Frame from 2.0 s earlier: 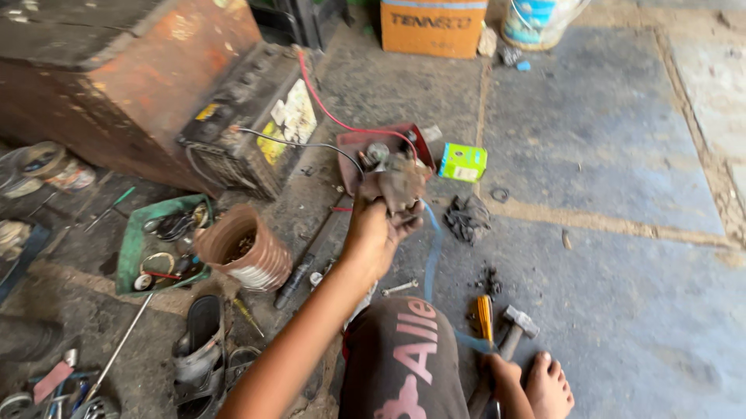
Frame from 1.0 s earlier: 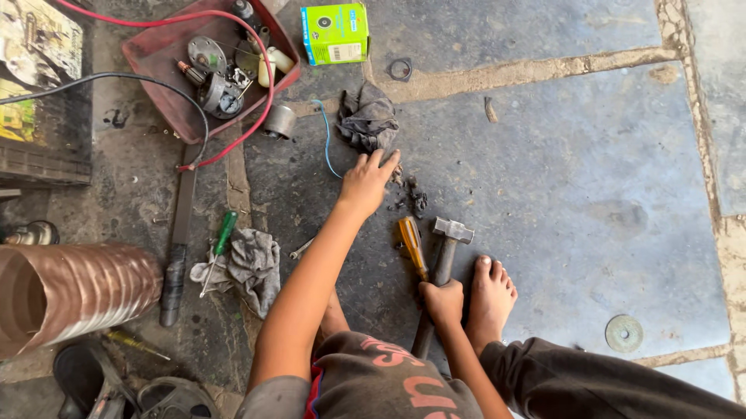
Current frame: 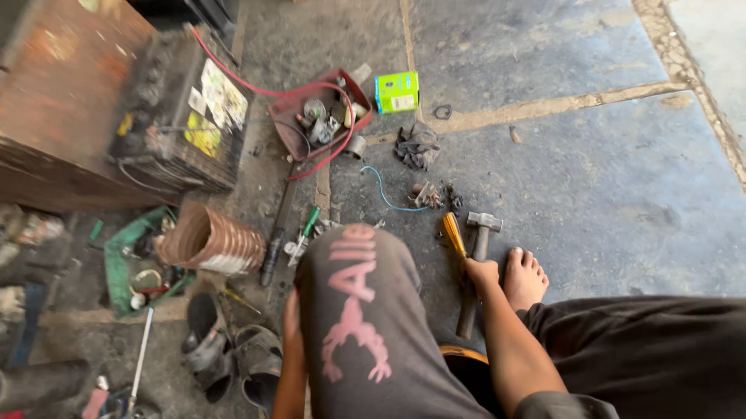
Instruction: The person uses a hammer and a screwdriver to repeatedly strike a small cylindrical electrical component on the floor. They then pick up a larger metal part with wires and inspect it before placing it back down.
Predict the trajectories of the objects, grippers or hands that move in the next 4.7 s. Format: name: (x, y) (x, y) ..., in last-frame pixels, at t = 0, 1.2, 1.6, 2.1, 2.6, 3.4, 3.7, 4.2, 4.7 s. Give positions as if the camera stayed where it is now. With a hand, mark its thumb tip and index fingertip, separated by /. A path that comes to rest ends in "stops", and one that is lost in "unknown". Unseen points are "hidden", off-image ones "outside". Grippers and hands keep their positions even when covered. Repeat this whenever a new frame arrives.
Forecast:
steel hammer with dark handle: (478, 258) (488, 271) (486, 285) stops
orange-handled screwdriver: (456, 240) (464, 249) (463, 261) stops
metal electrical component with blue wire: (427, 196) (427, 196) (433, 205) (430, 206) (429, 227) (429, 238) (434, 236) (438, 216) (431, 213)
left hand: (311, 305)/(300, 287) (392, 202)/(386, 190) (441, 212)/(434, 194) (442, 203)/(434, 193) (440, 224)/(433, 212) (434, 236)/(438, 224) (426, 255)/(435, 221) (431, 223)/(433, 209) (433, 207)/(434, 202)
right hand: (464, 264)/(469, 272) (469, 268)/(476, 278) (467, 289)/(475, 296) stops

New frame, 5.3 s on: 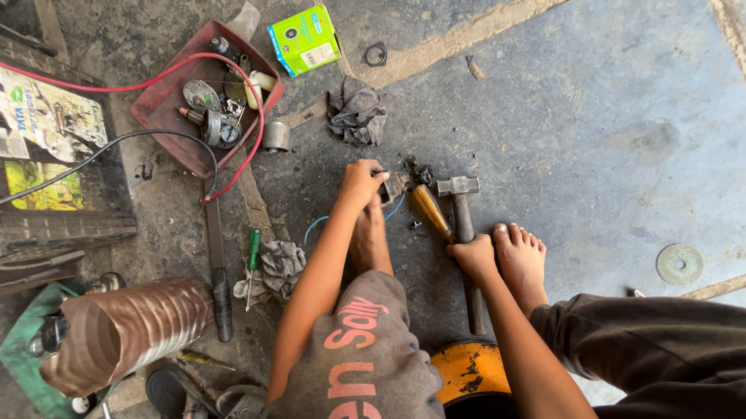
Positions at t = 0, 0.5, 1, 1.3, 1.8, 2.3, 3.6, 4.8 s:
metal electrical component with blue wire: (390, 187) (400, 190) (390, 180) (386, 165) (387, 176) (400, 198) (405, 205) (401, 193)
left hand: (390, 172)/(383, 167) (397, 206)/(389, 175) (386, 193)/(393, 156) (382, 163)/(379, 145) (384, 182)/(381, 163) (394, 184)/(397, 183) (396, 223)/(395, 189) (395, 190)/(400, 179)

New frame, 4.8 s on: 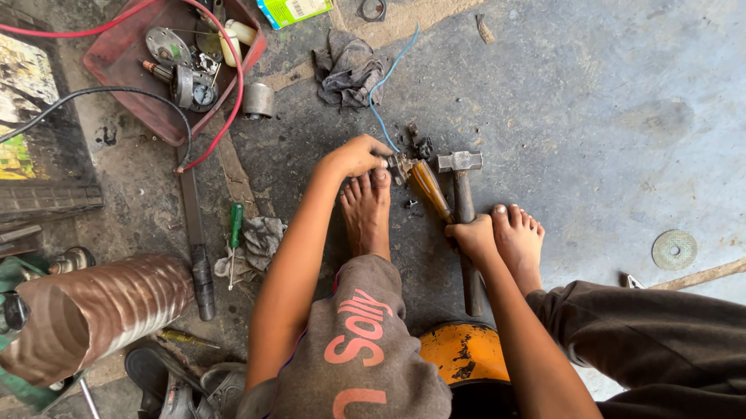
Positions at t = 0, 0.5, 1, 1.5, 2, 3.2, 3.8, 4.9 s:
steel hammer with dark handle: (466, 219) (469, 218) (472, 216) (467, 213) (466, 216) (458, 197) (464, 210) (473, 216)
orange-handled screwdriver: (435, 196) (437, 195) (441, 194) (435, 190) (433, 193) (428, 176) (439, 188) (444, 195)
metal electrical component with blue wire: (396, 168) (399, 167) (392, 166) (398, 167) (400, 166) (370, 185) stops
left hand: (388, 162)/(393, 150) (393, 163)/(395, 153) (394, 153)/(389, 142) (400, 186)/(392, 145) (385, 177)/(388, 152) (236, 355)/(237, 329) outside outside
right hand: (446, 228)/(452, 232) (449, 229)/(455, 235) (452, 229)/(458, 231) (448, 225)/(453, 227) (445, 228)/(448, 229) (438, 208)/(444, 211) (440, 212)/(445, 218) (451, 225)/(457, 227)

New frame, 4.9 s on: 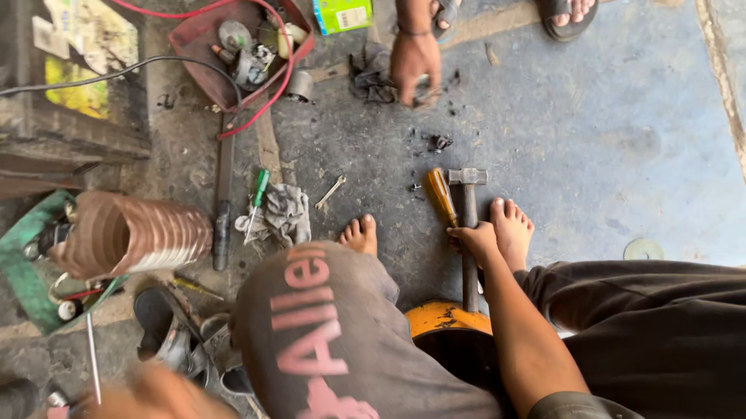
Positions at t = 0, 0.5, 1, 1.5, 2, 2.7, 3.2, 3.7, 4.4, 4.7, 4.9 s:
steel hammer with dark handle: (470, 223) (470, 234) (475, 239) (439, 234) (350, 268) (310, 244) (336, 211) (611, 87) (503, 175) (512, 172) (513, 179)
orange-handled screwdriver: (445, 201) (444, 208) (445, 213) (411, 223) (332, 209) (269, 191) (259, 164) (351, 93) (328, 124) (343, 131) (362, 136)
left hand: (200, 365)/(187, 345) (439, 262)/(438, 256) (469, 238)/(454, 235) (440, 241)/(438, 241) (339, 249)/(340, 245) (294, 237)/(306, 217) (360, 188)/(315, 135) (379, 124)/(365, 86) (352, 134)/(334, 116) (364, 140)/(352, 125) (378, 149)/(368, 138)
right hand: (449, 229)/(455, 232) (450, 231)/(456, 242) (461, 243)/(463, 244) (438, 251)/(448, 244) (347, 245)/(367, 222) (313, 218)/(304, 196) (349, 215)/(345, 174) (569, 119)/(599, 88) (456, 148)/(471, 145) (468, 146)/(480, 142) (471, 155)/(485, 154)

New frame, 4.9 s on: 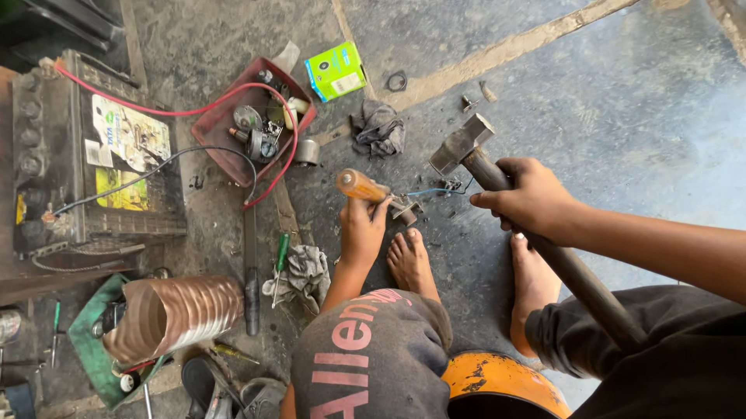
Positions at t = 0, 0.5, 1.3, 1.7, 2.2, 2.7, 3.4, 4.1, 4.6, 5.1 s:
steel hammer with dark handle: (525, 219) (501, 229) (600, 243) (539, 312) (559, 310) (556, 327) (539, 318) (522, 320) (515, 307) (522, 267)
orange-handled screwdriver: (369, 191) (383, 193) (385, 182) (407, 170) (384, 196) (368, 216) (383, 194) (393, 166) (396, 161) (418, 197)
left hand: (387, 201)/(376, 192) (399, 202)/(389, 184) (402, 192)/(392, 178) (410, 192)/(400, 173) (401, 200)/(397, 190) (387, 210)/(381, 204) (397, 195)/(393, 188) (404, 178)/(401, 166) (406, 179)/(400, 164) (409, 201)/(411, 180)
right hand: (476, 201)/(492, 196) (455, 221)/(466, 193) (569, 281)/(602, 182) (502, 348)/(520, 319) (532, 302)/(533, 284) (533, 332)/(521, 309) (526, 336)/(512, 301) (500, 314)/(503, 271) (499, 307)/(500, 277) (493, 297)/(515, 272)

